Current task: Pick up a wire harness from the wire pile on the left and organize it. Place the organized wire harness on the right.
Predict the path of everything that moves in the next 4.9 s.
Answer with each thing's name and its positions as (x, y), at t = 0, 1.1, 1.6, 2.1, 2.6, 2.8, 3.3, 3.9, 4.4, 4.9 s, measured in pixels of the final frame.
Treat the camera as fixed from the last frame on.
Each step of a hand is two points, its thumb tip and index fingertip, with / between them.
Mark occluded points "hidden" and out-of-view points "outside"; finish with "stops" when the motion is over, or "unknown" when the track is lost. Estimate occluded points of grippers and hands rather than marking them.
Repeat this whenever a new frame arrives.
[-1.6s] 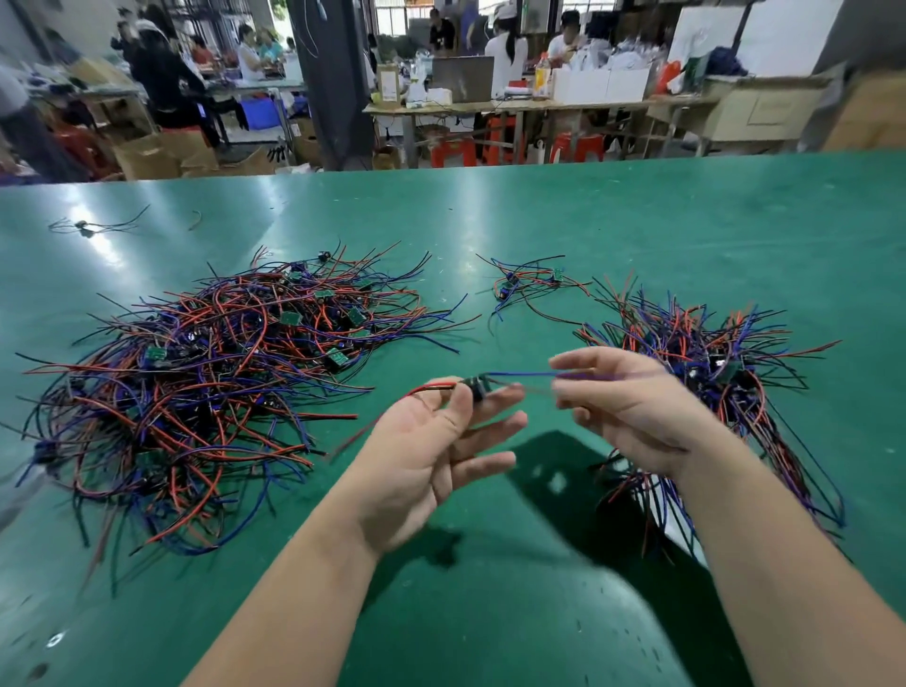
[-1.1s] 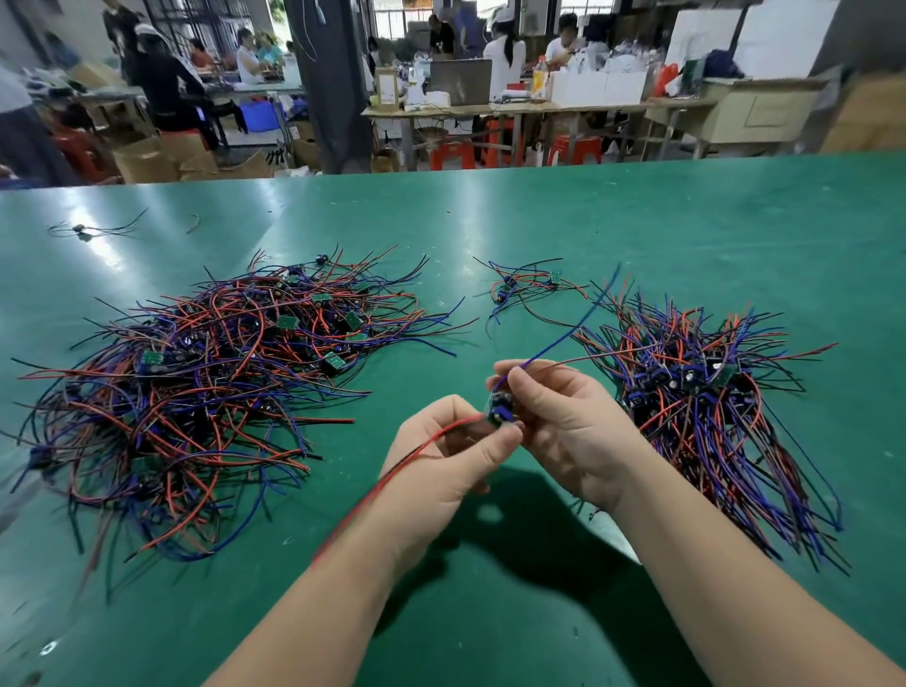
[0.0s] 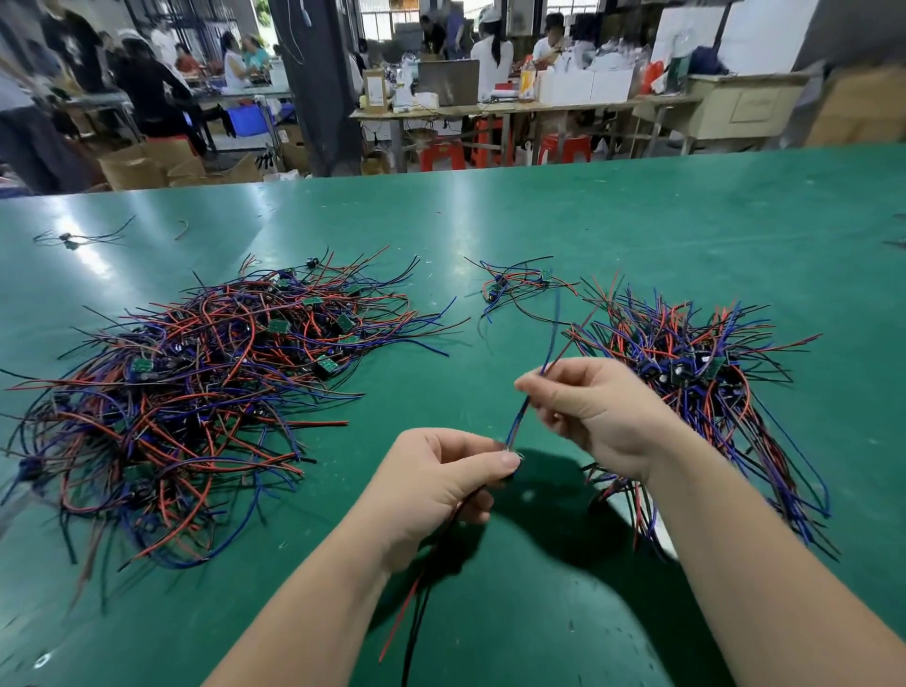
wire harness with small circuit board: (507, 456) (464, 432) (636, 313) (655, 367) hidden hidden hidden hidden hidden hidden
wire harness with small circuit board: hidden hidden hidden hidden (329, 426) (387, 397) (523, 347) (509, 354) (447, 420) (479, 422)
left hand: (522, 465)/(517, 466) (481, 419)/(484, 430) (405, 419)/(413, 393) (367, 432)/(328, 420) (300, 435)/(327, 392) (364, 410)/(393, 375) (475, 446)/(516, 426) (501, 475)/(520, 435) (442, 390)/(472, 410) (472, 406)/(494, 430)
right hand: (520, 389)/(525, 396) (455, 429)/(459, 420) (627, 314)/(633, 298) (659, 342)/(660, 347) (584, 345)/(576, 338) (546, 366)/(535, 368) (542, 351)/(529, 347) (509, 387)/(510, 342) (462, 426)/(443, 410) (474, 403)/(476, 395)

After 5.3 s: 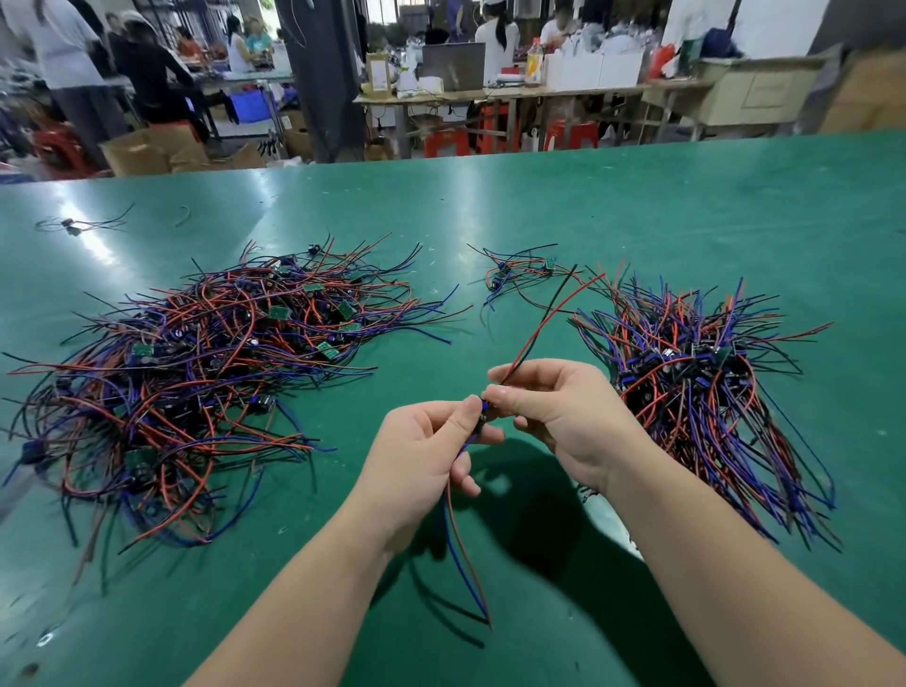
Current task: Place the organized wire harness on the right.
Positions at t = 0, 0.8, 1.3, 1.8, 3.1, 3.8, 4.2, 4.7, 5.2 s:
wire harness with small circuit board: (483, 408) (502, 414) (511, 430) (515, 443) (506, 386) (494, 424) (492, 426) (510, 440) (509, 453)
left hand: (479, 397)/(499, 418) (501, 407)/(519, 424) (513, 432)/(527, 449) (516, 441)/(526, 462) (478, 422)/(494, 397) (508, 433)/(494, 436) (504, 435)/(486, 438) (523, 451)/(502, 457) (523, 463)/(502, 464)
right hand: (480, 392)/(488, 377) (532, 344)/(552, 348) (595, 306)/(627, 323) (623, 299)/(648, 336) (514, 373)/(514, 370) (481, 398)/(470, 397) (490, 389)/(489, 400) (564, 329)/(552, 337) (594, 314)/(605, 314)

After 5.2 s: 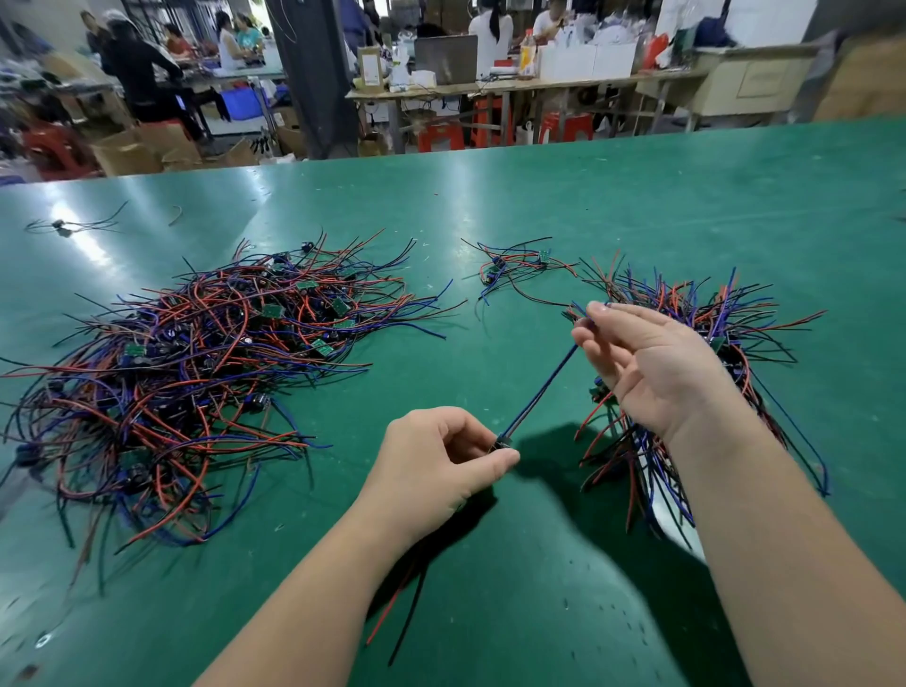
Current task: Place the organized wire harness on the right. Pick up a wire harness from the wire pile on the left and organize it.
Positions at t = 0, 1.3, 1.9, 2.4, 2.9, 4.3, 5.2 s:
wire harness with small circuit board: (501, 445) (575, 372) stops
wire harness with small circuit board: hidden hidden hidden (481, 404) (498, 339) (485, 410) (506, 446)
left hand: (518, 455)/(496, 456) (385, 421)/(343, 387) (320, 406)/(351, 350) (455, 419)/(487, 362) (381, 421)/(409, 394) (500, 430)/(497, 437) (519, 464)/(498, 467)
right hand: (586, 305)/(597, 305) (556, 366)/(590, 394) (472, 411)/(464, 404) (473, 411)/(454, 402) (527, 361)/(505, 337) (489, 391)/(484, 401) (586, 311)/(598, 314)

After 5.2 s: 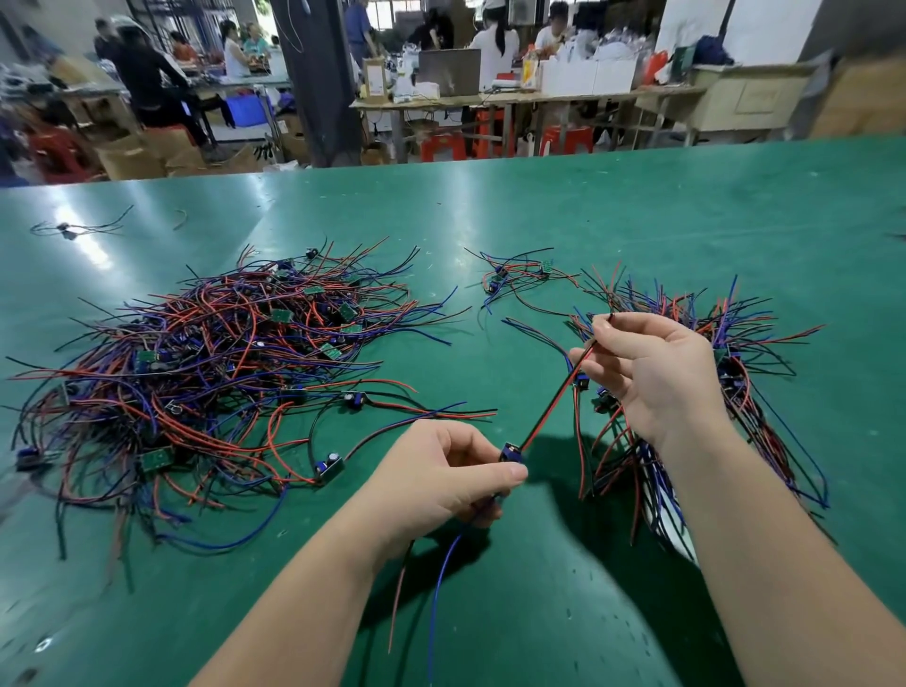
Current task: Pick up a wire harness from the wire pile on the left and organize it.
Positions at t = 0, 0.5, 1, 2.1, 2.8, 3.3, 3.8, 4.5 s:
wire harness with small circuit board: (511, 455) (483, 412) (460, 394) (504, 442) (515, 462) (512, 472) (496, 451) (573, 379)
left hand: (524, 473)/(503, 475) (505, 424)/(492, 433) (456, 392)/(472, 407) (519, 445)/(513, 455) (528, 473)/(507, 476) (530, 485)/(506, 487) (516, 457)/(497, 463) (436, 419)/(440, 396)
right hand: (591, 322)/(603, 325) (651, 306)/(636, 320) (479, 409)/(481, 383) (527, 368)/(532, 366) (562, 350)/(568, 360) (572, 345)/(585, 343) (632, 301)/(608, 324) (566, 377)/(564, 374)

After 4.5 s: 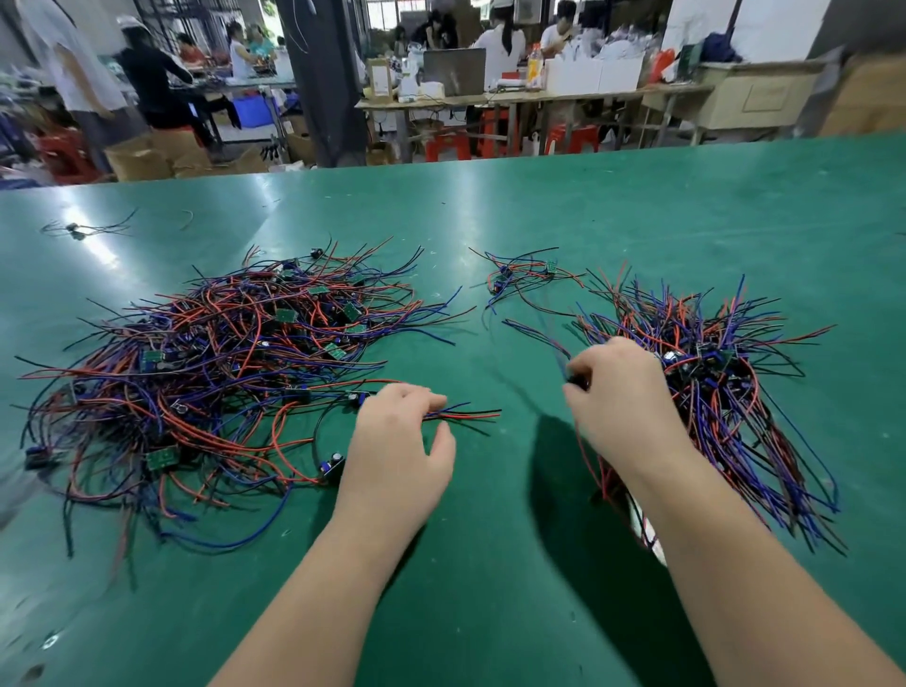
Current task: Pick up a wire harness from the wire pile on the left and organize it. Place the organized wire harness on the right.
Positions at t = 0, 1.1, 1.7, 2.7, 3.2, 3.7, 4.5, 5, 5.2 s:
wire harness with small circuit board: (331, 466) (441, 424) (471, 433) (494, 392) (499, 428) (488, 422) (528, 457) (505, 448) (483, 433)
left hand: (440, 420)/(444, 396) (378, 356)/(389, 360) (439, 379)/(428, 365) (489, 417)/(495, 434) (515, 432)/(519, 442) (503, 418)/(508, 424) (541, 464)/(539, 487) (518, 455)/(510, 474) (498, 440)/(488, 455)
right hand: (571, 378)/(569, 374) (475, 421)/(529, 436) (452, 415)/(451, 413) (495, 375)/(499, 360) (504, 378)/(506, 363) (519, 367)/(515, 406) (579, 336)/(583, 340) (613, 303)/(577, 331) (606, 303)/(577, 331)

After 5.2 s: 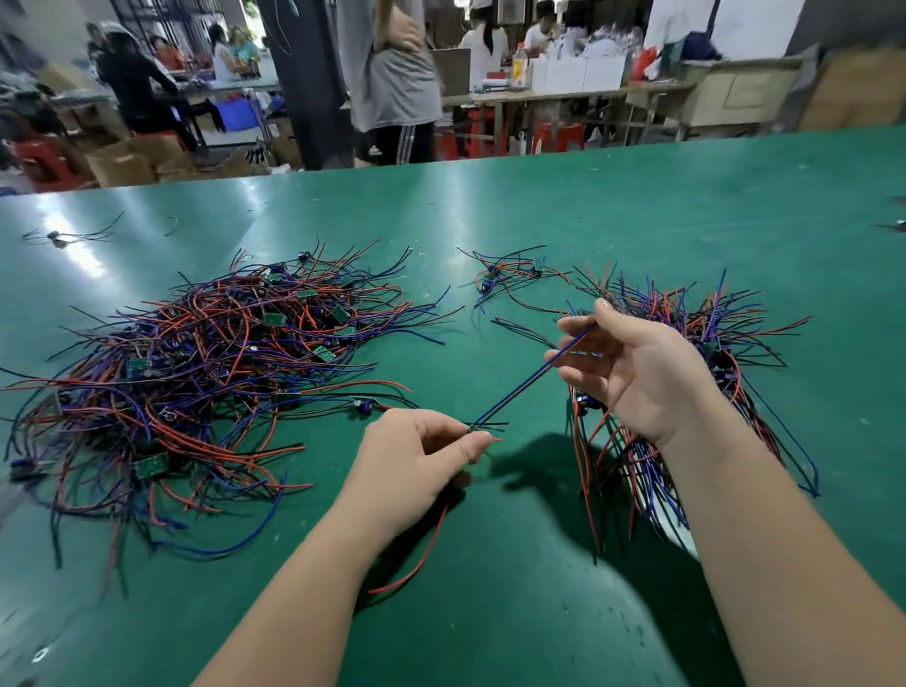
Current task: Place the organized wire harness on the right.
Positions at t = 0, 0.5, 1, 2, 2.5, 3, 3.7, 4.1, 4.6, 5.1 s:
wire harness with small circuit board: (473, 431) (529, 486) (472, 391) (487, 402) (490, 422) (484, 426) (491, 445) (467, 425) (575, 330) (580, 421)
wire harness with small circuit board: (362, 407) (362, 407) (362, 407) (362, 407) (362, 407) (362, 407) (362, 407) (362, 407) (362, 407) (388, 431)
left hand: (488, 437)/(479, 452) (531, 491)/(541, 488) (461, 389)/(465, 390) (481, 398)/(507, 421) (497, 427)/(498, 439) (496, 433)/(491, 444) (499, 447)/(488, 456) (490, 430)/(467, 422) (426, 431)/(443, 401) (415, 418)/(411, 426)
right hand: (590, 300)/(562, 328) (573, 316)/(551, 354) (493, 405)/(493, 374) (478, 382)/(487, 389) (554, 313)/(550, 322) (572, 315)/(558, 320) (637, 295)/(615, 289) (458, 406)/(471, 399) (558, 325)/(567, 322) (538, 362)/(526, 368)

